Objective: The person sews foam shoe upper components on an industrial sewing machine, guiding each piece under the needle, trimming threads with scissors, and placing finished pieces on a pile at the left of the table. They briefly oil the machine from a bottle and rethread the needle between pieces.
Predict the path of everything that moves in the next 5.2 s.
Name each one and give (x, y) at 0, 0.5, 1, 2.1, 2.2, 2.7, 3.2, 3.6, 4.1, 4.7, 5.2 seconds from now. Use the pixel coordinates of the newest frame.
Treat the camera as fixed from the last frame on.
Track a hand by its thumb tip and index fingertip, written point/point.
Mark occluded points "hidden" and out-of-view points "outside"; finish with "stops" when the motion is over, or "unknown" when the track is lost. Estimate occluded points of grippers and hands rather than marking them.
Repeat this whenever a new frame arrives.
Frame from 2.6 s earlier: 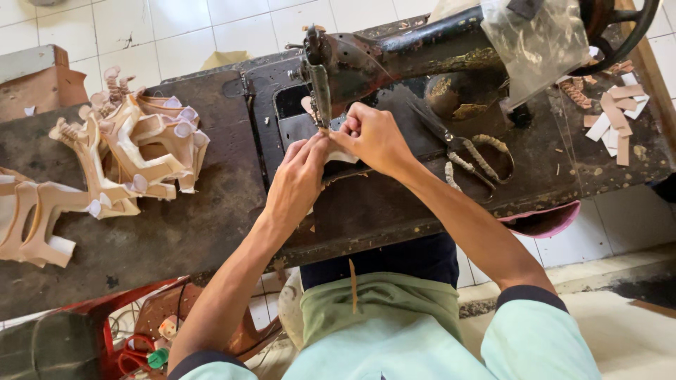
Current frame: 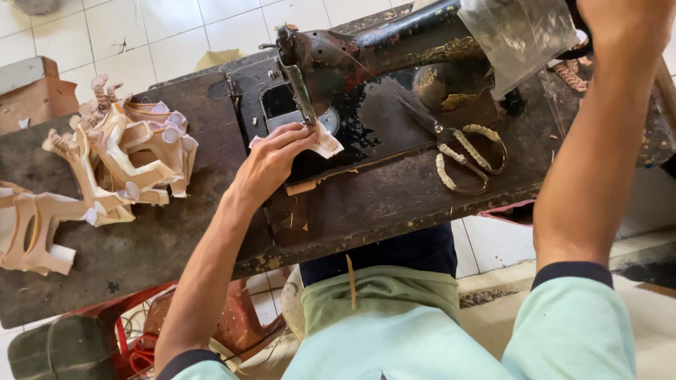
beige foam shoe upper with braided strap: (315, 139) (318, 141) (320, 141) (319, 141) (320, 140) (317, 130) (317, 128) (320, 138) (334, 135) (334, 140) (335, 141)
left hand: (292, 151)/(313, 136) (312, 184)/(315, 138) (313, 181)/(315, 134) (311, 182)/(313, 135) (311, 180)/(314, 134) (300, 146)/(311, 131) (305, 141)/(309, 130) (327, 157)/(316, 156) (304, 139)/(295, 132) (292, 149)/(304, 131) (296, 152)/(305, 131)

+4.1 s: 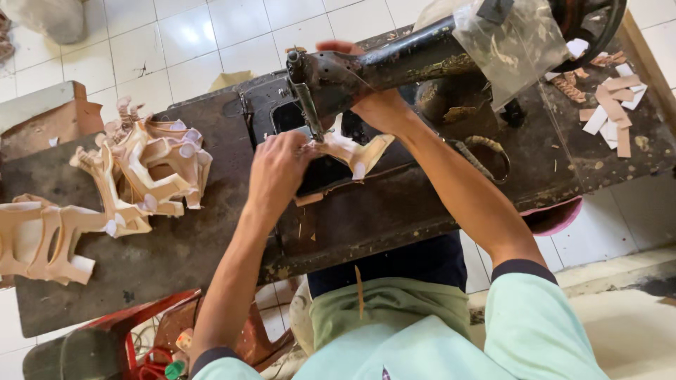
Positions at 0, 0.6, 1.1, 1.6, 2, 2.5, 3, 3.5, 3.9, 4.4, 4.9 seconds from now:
beige foam shoe upper with braided strap: (340, 148) (340, 153) (341, 154) (343, 149) (342, 146) (344, 144) (344, 143) (328, 136) stops
left hand: (312, 152)/(303, 146) (300, 162)/(312, 145) (304, 165)/(313, 145) (301, 165)/(312, 143) (296, 161)/(312, 145) (293, 160)/(311, 146) (299, 159)/(312, 145) (328, 155)/(311, 132) (326, 157)/(306, 128) (322, 154)/(306, 125) (320, 150)/(306, 123)
right hand: (323, 101)/(322, 47) (335, 98)/(331, 75) (339, 127)/(345, 119) (342, 119)/(355, 123) (341, 114)/(353, 117) (351, 99)/(351, 100) (325, 99)/(317, 40) (334, 74)/(317, 20) (344, 120)/(350, 108) (343, 127)/(341, 117) (341, 121)/(343, 113)

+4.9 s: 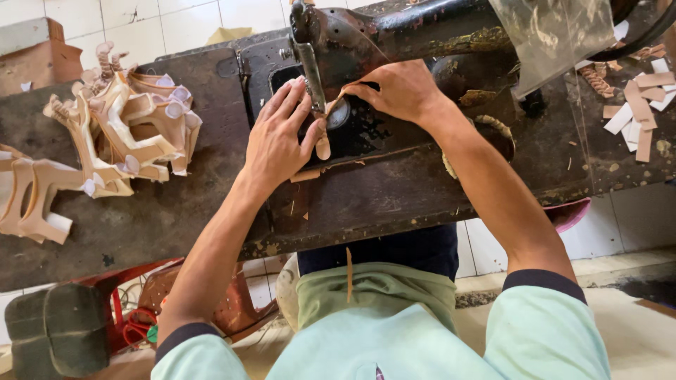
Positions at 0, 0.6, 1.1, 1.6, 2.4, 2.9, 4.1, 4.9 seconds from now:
beige foam shoe upper with braided strap: (326, 112) (324, 111) (323, 109) (301, 98) (297, 93) (292, 88) (300, 81) (291, 109)
left hand: (321, 123)/(308, 92) (324, 123)/(307, 94) (330, 120)/(306, 93) (317, 128)/(305, 117) (311, 139)/(325, 120) (308, 121)/(301, 105) (313, 115)/(306, 96) (317, 143)/(312, 136)
right hand: (346, 94)/(349, 84) (349, 91)/(362, 83) (349, 88)/(363, 85) (337, 62)/outside (350, 109)/(347, 103) (347, 106)/(344, 99) (350, 55)/(344, 53) (667, 4)/(659, 19)

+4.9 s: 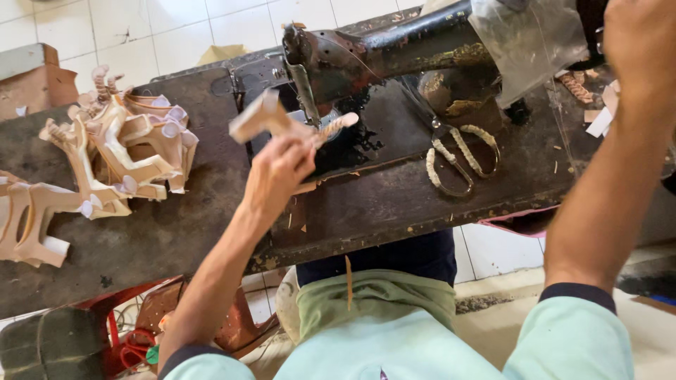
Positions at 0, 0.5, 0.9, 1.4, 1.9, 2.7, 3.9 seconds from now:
beige foam shoe upper with braided strap: (285, 125) (305, 143) (307, 146) (303, 167) (314, 167) (311, 164) (302, 155)
scissors with wrapped handles: (438, 128) (438, 128) (438, 128) (438, 128) (438, 128) (365, 210) (430, 131)
left hand: (311, 156)/(307, 150) (295, 141)/(289, 122) (306, 155)/(304, 142) (303, 165)/(308, 161) (317, 170)/(310, 142) (307, 148)/(311, 145) (321, 186)/(323, 178)

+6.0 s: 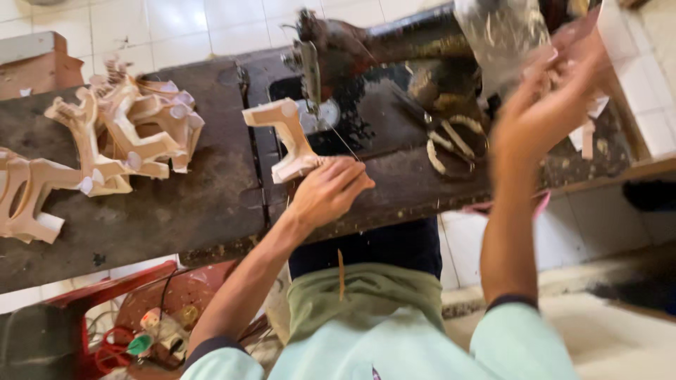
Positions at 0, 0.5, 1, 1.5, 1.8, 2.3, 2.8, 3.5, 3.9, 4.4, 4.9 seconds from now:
beige foam shoe upper with braided strap: (296, 146) (296, 146) (296, 146) (296, 146) (296, 146) (300, 121) (296, 104) (300, 103) (323, 115) stops
black sewing machine handwheel: (563, 2) (563, 2) (563, 2) (563, 2) (563, 2) (563, 2) outside outside outside (572, 9) (552, 4)
thin white sewing thread: (344, 144) (343, 134) (342, 125) (330, 119) (322, 116) (356, 108) (389, 149) stops
left hand: (370, 186)/(365, 176) (302, 114)/(293, 98) (277, 63)/(283, 62) (271, 72)/(277, 62) (290, 107)/(278, 105) (312, 141)/(299, 116) (304, 124)/(294, 100) (307, 122)/(295, 93) (318, 124)/(305, 83) stops
right hand: (535, 56)/(529, 46) (356, 93)/(351, 90) (366, 128)/(356, 129) (356, 100)/(353, 105) (338, 116)/(331, 112) (394, 110)/(380, 113) outside outside outside (589, 21)/(599, 8) (563, 47)/(594, 45)

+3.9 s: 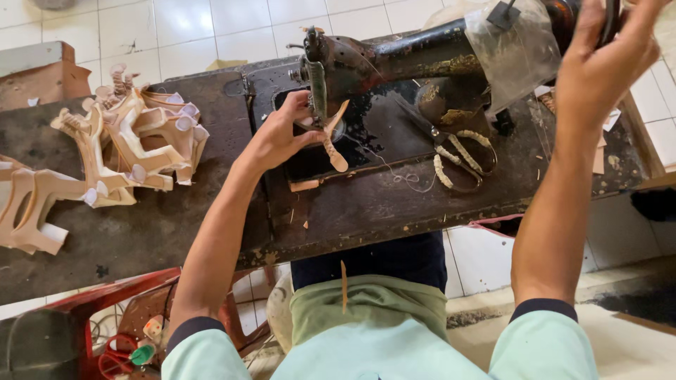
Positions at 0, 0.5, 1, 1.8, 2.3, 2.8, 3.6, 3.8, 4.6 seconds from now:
black sewing machine handwheel: (591, 19) (586, 29) (569, 31) stops
left hand: (323, 136)/(311, 95) (319, 137)/(307, 99) (321, 138)/(308, 98) (323, 148)/(311, 118) (326, 150)/(309, 118) (324, 146)/(308, 116) (320, 138)/(308, 111) stops
right hand: (599, 13)/outside (602, 37)/(612, 24) (576, 66)/(608, 65) (374, 50)/(373, 35) (346, 114)/(343, 110) (344, 115)/(347, 111) (345, 108)/(359, 108) (345, 103)/(353, 94) (345, 104)/(350, 84)

